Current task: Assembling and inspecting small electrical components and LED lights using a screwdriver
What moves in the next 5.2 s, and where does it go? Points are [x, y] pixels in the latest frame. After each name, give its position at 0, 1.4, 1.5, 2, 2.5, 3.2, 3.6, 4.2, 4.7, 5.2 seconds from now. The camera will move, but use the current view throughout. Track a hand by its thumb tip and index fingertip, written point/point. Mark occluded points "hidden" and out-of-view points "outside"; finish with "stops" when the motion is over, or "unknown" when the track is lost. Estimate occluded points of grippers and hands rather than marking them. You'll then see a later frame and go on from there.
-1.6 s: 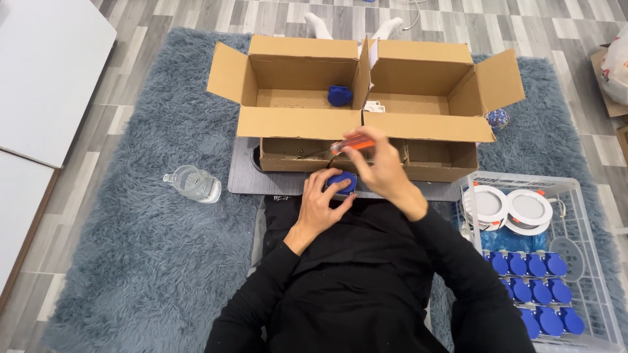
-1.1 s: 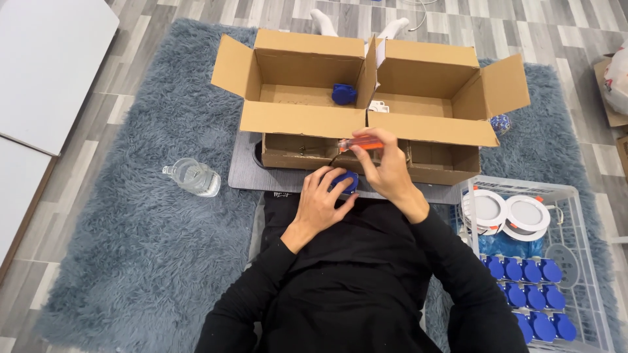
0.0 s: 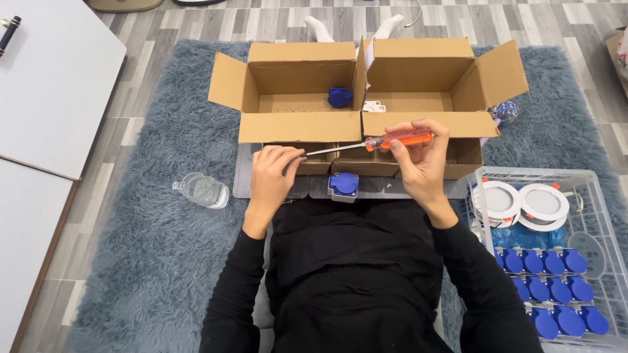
orange-handled screwdriver: [378, 143] [390, 146] [391, 146] [348, 173] [304, 153] [332, 154] [336, 158] [335, 160] [336, 158] [338, 164]
left hand: [302, 155]/[304, 150] [299, 157]/[294, 154] [302, 163]/[295, 159] [349, 185]/[346, 159] [317, 162]/[284, 122] [346, 157]/[338, 132] [349, 167]/[346, 138] [349, 168]/[347, 138] [344, 164]/[349, 138] [341, 162]/[352, 141]
right hand: [395, 140]/[416, 122] [417, 140]/[442, 126] [418, 140]/[444, 123] [335, 183]/[349, 145] [354, 192]/[360, 166] [341, 200]/[348, 185] stops

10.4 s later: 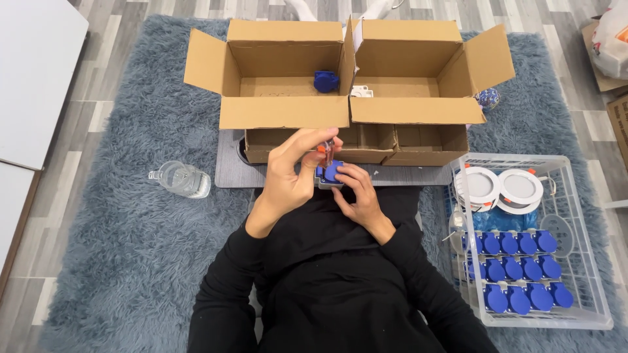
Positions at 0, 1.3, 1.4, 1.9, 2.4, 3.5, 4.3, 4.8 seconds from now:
orange-handled screwdriver: [326, 152] [329, 155] [324, 154] [307, 229] [322, 250] [318, 227] stops
assembled blue and white socket: [331, 175] [332, 176] [332, 175] [325, 174] [335, 186] [361, 209] [342, 199] [333, 180]
left hand: [330, 152]/[341, 132] [339, 164]/[344, 131] [335, 163]/[337, 128] [309, 225]/[319, 216] [315, 251]/[329, 251] [352, 234]/[351, 195] [346, 214]/[341, 182] [338, 195]/[331, 173]
right hand: [332, 186]/[335, 173] [332, 186]/[334, 173] [332, 186]/[333, 174] [316, 184]/[328, 157] [328, 195]/[337, 171] [376, 211]/[366, 194] [369, 195]/[368, 169] [332, 144]/[337, 156]

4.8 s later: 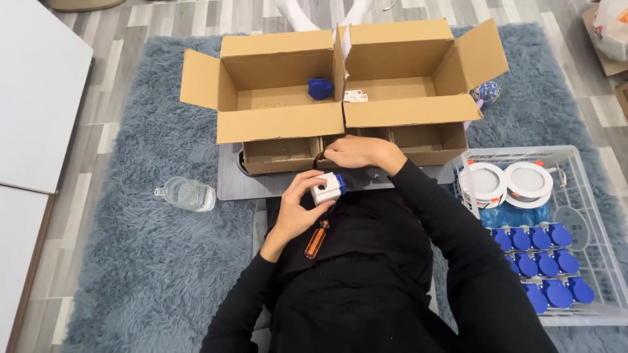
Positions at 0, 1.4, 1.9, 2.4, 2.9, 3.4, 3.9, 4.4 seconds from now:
small white threaded plug: hidden [348, 145] [323, 181] [321, 180] [320, 179] [318, 178] hidden hidden
left hand: [334, 203]/[325, 181] [333, 194]/[327, 174] [335, 198]/[323, 170] stops
right hand: [324, 151]/[332, 162] [348, 150]/[343, 140] [331, 193]/[325, 187] [331, 186]/[324, 186] [327, 181]/[327, 185] [318, 186]/[328, 179] [320, 181]/[325, 171] [316, 179]/[330, 179]

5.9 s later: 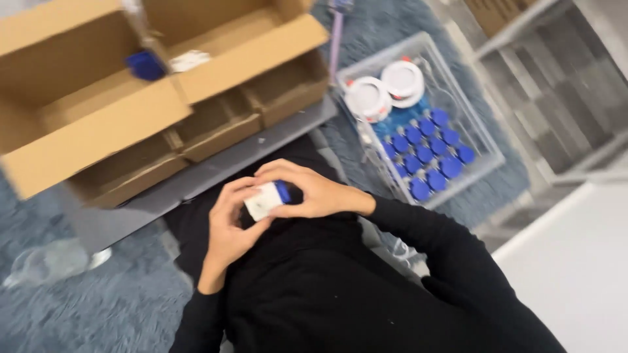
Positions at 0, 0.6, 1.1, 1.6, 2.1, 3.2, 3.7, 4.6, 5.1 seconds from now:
assembled blue and white socket: [268, 200] [415, 124] [477, 178] [472, 177] [464, 184] stops
blue socket cover: [145, 66] [145, 66] [145, 66] [145, 66] [145, 66] hidden [6, 107] [156, 211] [200, 222]
white socket housing: [189, 61] [189, 61] [189, 61] [189, 61] [189, 61] [202, 71] [180, 31] [235, 171] [245, 187]
left hand: [276, 213]/[258, 189] [266, 200]/[245, 168] [89, 124]/[53, 98] [113, 125]/[81, 134] [148, 106]/[140, 106] [164, 91]/[157, 72] [63, 117]/outside [176, 223]/[142, 188] [217, 230]/[191, 204]
right hand: [271, 211]/[257, 179] [394, 155]/[393, 131] [464, 167]/[471, 161] [456, 164]/[463, 160] [439, 138]/[451, 118] [214, 88]/[199, 67] [207, 52]/[172, 7] [260, 168]/[238, 142] [245, 163]/[218, 169]

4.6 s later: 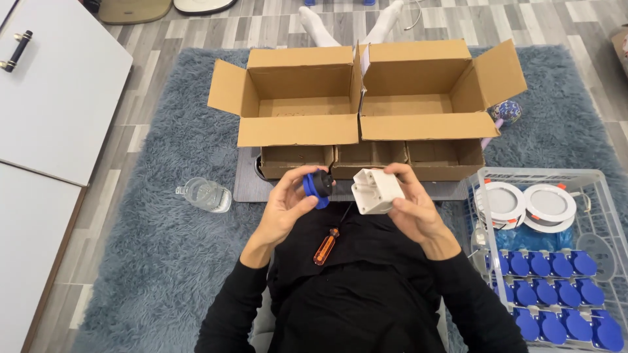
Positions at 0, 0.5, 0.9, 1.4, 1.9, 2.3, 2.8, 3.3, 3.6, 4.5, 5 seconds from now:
blue socket cover: [318, 187] [350, 209] [353, 208] [358, 212] [345, 237] [348, 213] [355, 201] [354, 201] [351, 204] [328, 201] [318, 200]
white socket housing: [377, 190] [374, 207] [376, 206] [376, 204] [349, 216] [350, 197] [355, 187] [354, 187] [350, 187] [342, 194] [335, 196]
small white threaded plug: hidden hidden hidden hidden hidden hidden hidden hidden hidden [362, 154] [340, 199]
left hand: [322, 203]/[316, 168] [352, 223]/[353, 194] [353, 220]/[357, 194] [364, 229]/[363, 200] [354, 254]/[349, 201] [359, 227]/[346, 185] [363, 212]/[349, 178] [363, 212]/[347, 179] [361, 211]/[346, 181] [324, 193]/[333, 187] [321, 190]/[330, 182]
right hand: [398, 198]/[388, 171] [387, 188]/[359, 183] [388, 188]/[362, 182] [381, 187]/[355, 186] [357, 201]/[351, 202] [354, 165]/[361, 168] [337, 162]/[344, 167] [341, 160]/[350, 154] [351, 153]/[358, 147] [361, 165]/[361, 150] [352, 206]/[342, 199]

